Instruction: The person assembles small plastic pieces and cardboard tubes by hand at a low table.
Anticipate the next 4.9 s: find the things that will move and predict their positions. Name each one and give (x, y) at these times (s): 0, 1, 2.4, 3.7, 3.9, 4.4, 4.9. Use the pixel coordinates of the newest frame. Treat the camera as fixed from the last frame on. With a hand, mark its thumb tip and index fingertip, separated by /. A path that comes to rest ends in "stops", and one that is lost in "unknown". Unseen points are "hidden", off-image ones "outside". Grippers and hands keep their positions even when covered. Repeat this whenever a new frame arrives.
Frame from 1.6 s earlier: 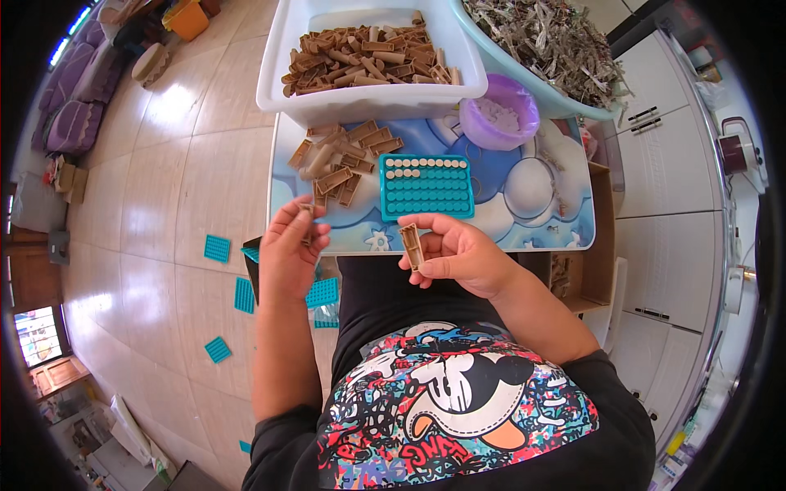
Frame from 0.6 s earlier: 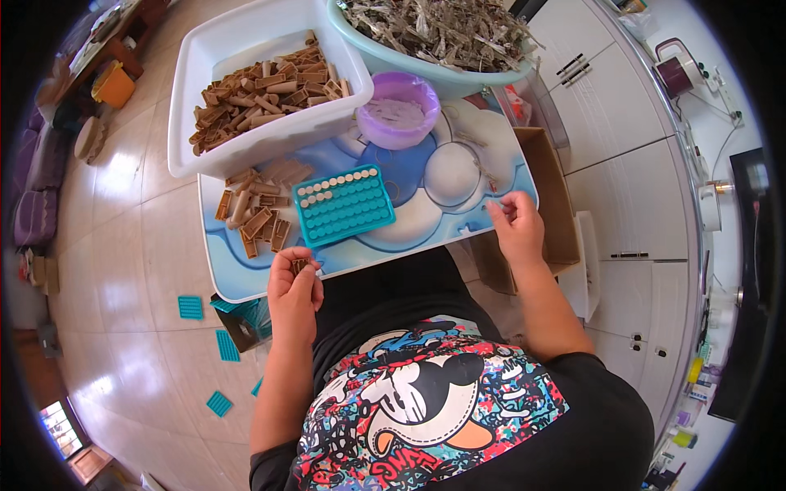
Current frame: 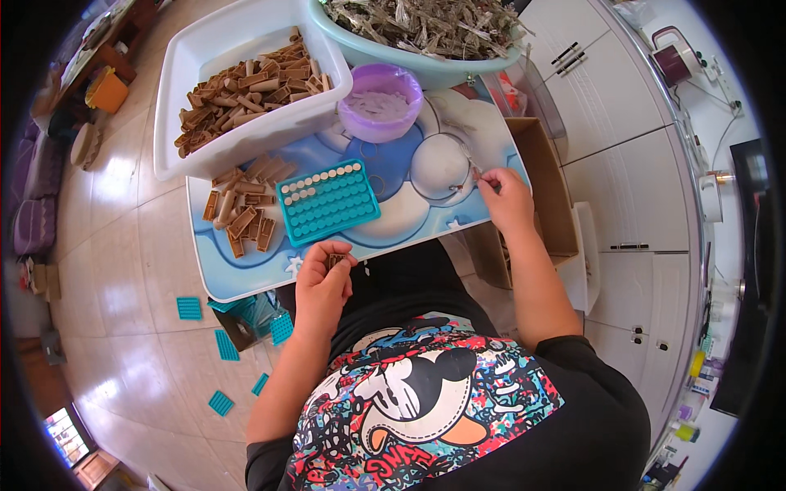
brown plastic half-shell: (334, 260) (456, 196) (439, 187) (326, 203) (320, 229) (322, 247) (324, 267)
coiled wire LED string: (474, 176) (472, 188) (481, 186) (429, 215) (416, 202) (389, 234) (361, 279)
left hand: (348, 260)/(347, 248) (460, 184)/(462, 187) (456, 184)/(452, 179) (346, 180)/(343, 184) (336, 206)/(335, 214) (350, 261)/(346, 253) (355, 252)/(353, 244)
right hand: (482, 185)/(488, 178) (464, 198)/(480, 189) (478, 194)/(490, 180) (434, 209)/(425, 201) (428, 190)/(413, 187) (395, 209)/(384, 219) (370, 243)/(369, 257)

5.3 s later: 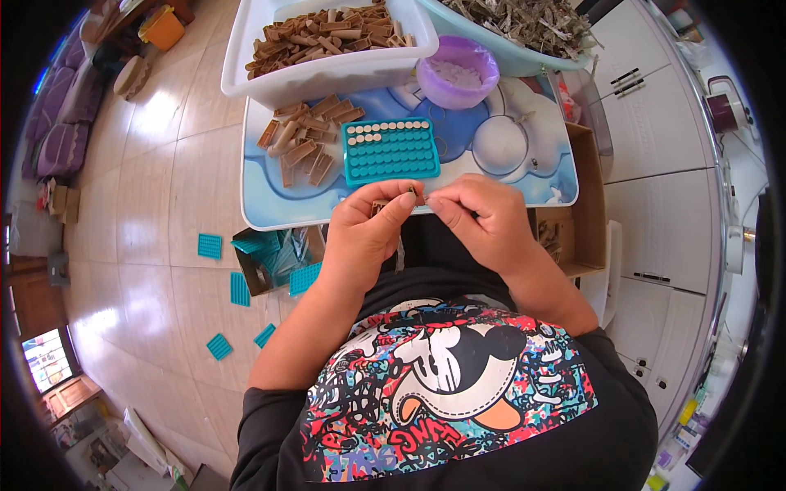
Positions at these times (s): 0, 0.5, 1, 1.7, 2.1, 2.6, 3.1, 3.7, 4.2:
brown plastic half-shell: (379, 207) (379, 216) (379, 210) (382, 205) (363, 203) (389, 202) (398, 208) (388, 201) (371, 190)
coiled wire LED string: (415, 209) (416, 217) (412, 213) (412, 199) (378, 221) (393, 251) (384, 260) (388, 260) (378, 239)
left hand: (406, 196)/(415, 185) (402, 206)/(414, 201) (405, 201)/(412, 202) (408, 193)/(412, 189) (361, 178)/(381, 176) (369, 173)/(395, 171) (383, 184)/(403, 176) (379, 186)/(389, 175) (363, 184)/(353, 166)
right hand: (436, 205)/(440, 201) (428, 211)/(429, 198) (424, 204)/(425, 193) (428, 186)/(431, 180) (431, 184)/(432, 178) (398, 192)/(401, 184) (406, 189)/(405, 182) (398, 202)/(407, 176) (380, 226)/(389, 192)

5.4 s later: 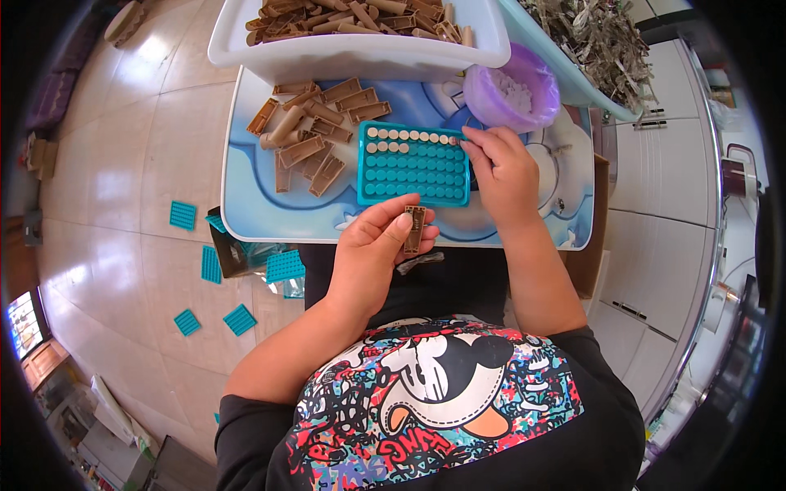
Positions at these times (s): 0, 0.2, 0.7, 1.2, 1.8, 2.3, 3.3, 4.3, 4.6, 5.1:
brown plastic half-shell: (414, 230) (414, 219) (415, 221) (415, 221) (414, 220) (414, 220) (375, 236) (392, 235) (399, 237) (398, 239)
brown plastic half-shell cover: (301, 150) (301, 150) (301, 150) (301, 150) (301, 150) (301, 150) (301, 150) (414, 223) (411, 240) (403, 240)
coiled wire LED string: (420, 260) (431, 251) (423, 251) (426, 252) (425, 251) (424, 251) (399, 274) (415, 269) (411, 281) (396, 285)
silver button battery: (462, 142) (462, 140) (416, 210) (419, 210) (418, 210) (417, 209) hidden hidden hidden hidden
silver button battery: (453, 140) (453, 140) (453, 140) (454, 141) (415, 209) (417, 213) hidden hidden hidden hidden
right hand: (468, 146)/(470, 135) (467, 145)/(471, 140) (425, 215)/(432, 208) (461, 149)/(466, 144) (430, 218)/(430, 207) (451, 153)/(455, 146) (396, 206)/(389, 187) (422, 248)/(423, 195) (414, 274)/(426, 210) (405, 275)/(411, 212)

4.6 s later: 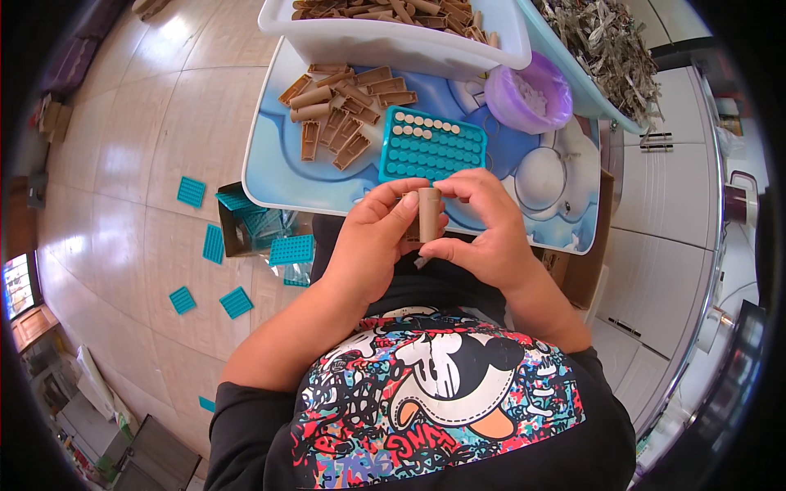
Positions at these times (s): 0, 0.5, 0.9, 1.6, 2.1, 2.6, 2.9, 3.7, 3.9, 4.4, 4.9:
brown plastic half-shell: (415, 216) (415, 217) (417, 217) (430, 218) (451, 220) (438, 228) (438, 228) (439, 224) (440, 222) (445, 231) (439, 226)
brown plastic half-shell cover: (429, 215) (421, 217) (422, 217) (437, 214) (452, 217) (441, 227) (440, 227) (441, 225) (441, 222) (446, 231) (439, 226)
coiled wire LED string: (422, 260) (408, 261) (410, 260) (414, 266) (418, 270) hidden hidden (433, 261) (436, 260) (439, 259) (442, 257)
small clear plastic tab: hidden hidden hidden hidden hidden hidden hidden (541, 87) (560, 87) (461, 224) (470, 222)
left hand: (408, 190)/(425, 186) (381, 181)/(424, 186) (386, 182)/(424, 183) (439, 231)/(418, 171) (435, 228)/(437, 211) (437, 219)/(451, 202) (440, 212)/(454, 202) (435, 202)/(452, 202) (435, 200)/(452, 200) (438, 212)/(459, 205) (429, 204)/(451, 196)
right hand: (427, 251)/(445, 189) (418, 252)/(431, 190) (419, 251)/(432, 190) (436, 232)/(437, 195) (469, 226)/(463, 204) (524, 119)/(525, 105) (520, 100)/(517, 93) (552, 88)/(557, 92) (560, 97)/(562, 99) (469, 217)/(467, 181) (482, 197)/(485, 195)

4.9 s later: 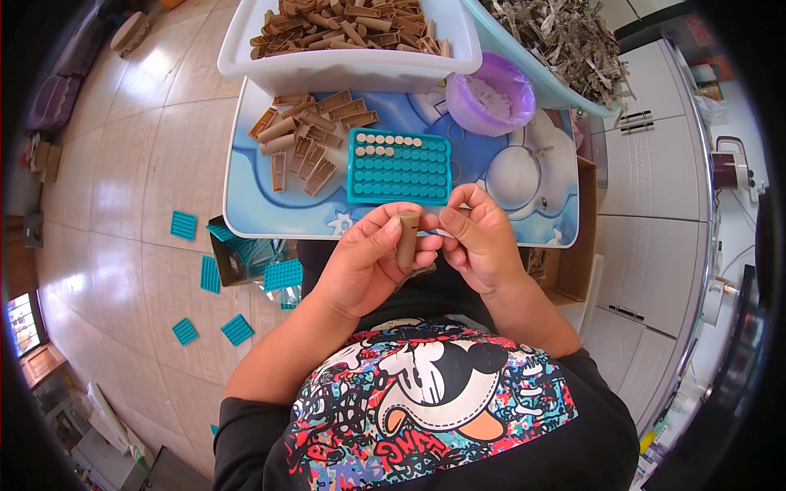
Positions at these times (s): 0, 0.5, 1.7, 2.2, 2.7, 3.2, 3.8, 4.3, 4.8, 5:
brown plastic half-shell: (319, 177) (319, 177) (319, 177) (319, 177) (319, 177) (319, 177) (316, 172) (298, 168) (374, 207) (427, 237)
brown plastic half-shell: (407, 239) (401, 235) (406, 238) (411, 238) (413, 237) (420, 228) hidden hidden hidden hidden
brown plastic half-shell cover: (408, 239) (404, 235) (408, 237) (414, 238) (416, 237) (423, 227) hidden hidden hidden hidden
coiled wire LED string: hidden hidden hidden hidden (552, 207) (552, 207) (552, 207) (552, 207) (546, 220) (485, 256)
small clear plastic tab: (440, 232) (438, 230) (421, 226) (421, 226) (422, 222) hidden hidden hidden hidden hidden
left hand: (394, 220)/(416, 209) (388, 214)/(413, 204) (391, 219)/(422, 212) (398, 218)/(420, 209) (404, 214)/(426, 213) (395, 210)/(413, 213) (323, 177)/(312, 167) (307, 167)/(300, 155) (387, 224)/(397, 184) (456, 245)/(455, 226)
right hand: (447, 206)/(452, 203) (448, 218)/(440, 217) (431, 228)/(436, 222) (427, 226)/(434, 219) (430, 222)/(436, 218) (425, 244)/(436, 215) (612, 240)/(616, 239) (585, 238)/(589, 233) (541, 218)/(543, 205) (484, 249)/(475, 234)

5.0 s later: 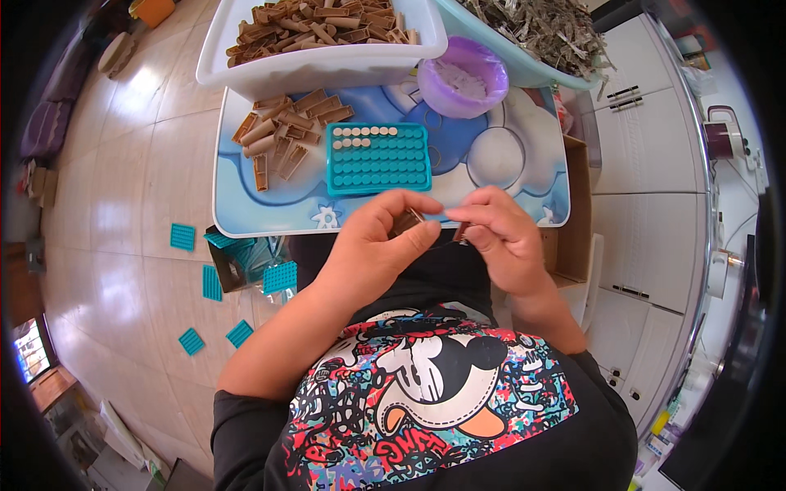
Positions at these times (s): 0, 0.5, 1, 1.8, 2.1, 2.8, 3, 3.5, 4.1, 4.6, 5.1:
brown plastic half-shell: (407, 222) (395, 236) (384, 231) (388, 225) (370, 211) stops
coiled wire LED string: (461, 233) (414, 230) (382, 239) (371, 274) (374, 278) (374, 253) (363, 261) (355, 249) (354, 241) stops
silver button battery: (393, 131) (393, 131) (393, 131) (393, 131) (393, 131) (393, 131) (393, 131) (394, 133) (364, 188) (366, 199) (367, 199)
silver button battery: (383, 130) (383, 130) (383, 130) (383, 130) (383, 130) (383, 130) (383, 130) (383, 130) (383, 130) (383, 132) (360, 197)
left hand: (436, 227)/(435, 209) (419, 232)/(417, 234) (373, 204)/(400, 190) (379, 209)/(391, 190) (365, 200)/(365, 182) (351, 199)/(357, 184) (352, 202)/(357, 186) (351, 199)/(358, 185) (355, 199)/(361, 185) stops
right hand: (466, 230)/(455, 216) (433, 228)/(435, 222) (398, 226)/(400, 220) (401, 211)/(404, 200) (374, 243)/(394, 208) (382, 243)/(378, 232) (378, 243)/(374, 228) (405, 138)/(402, 127) (381, 194)/(383, 183) (397, 135)/(398, 128) (375, 198)/(377, 189)

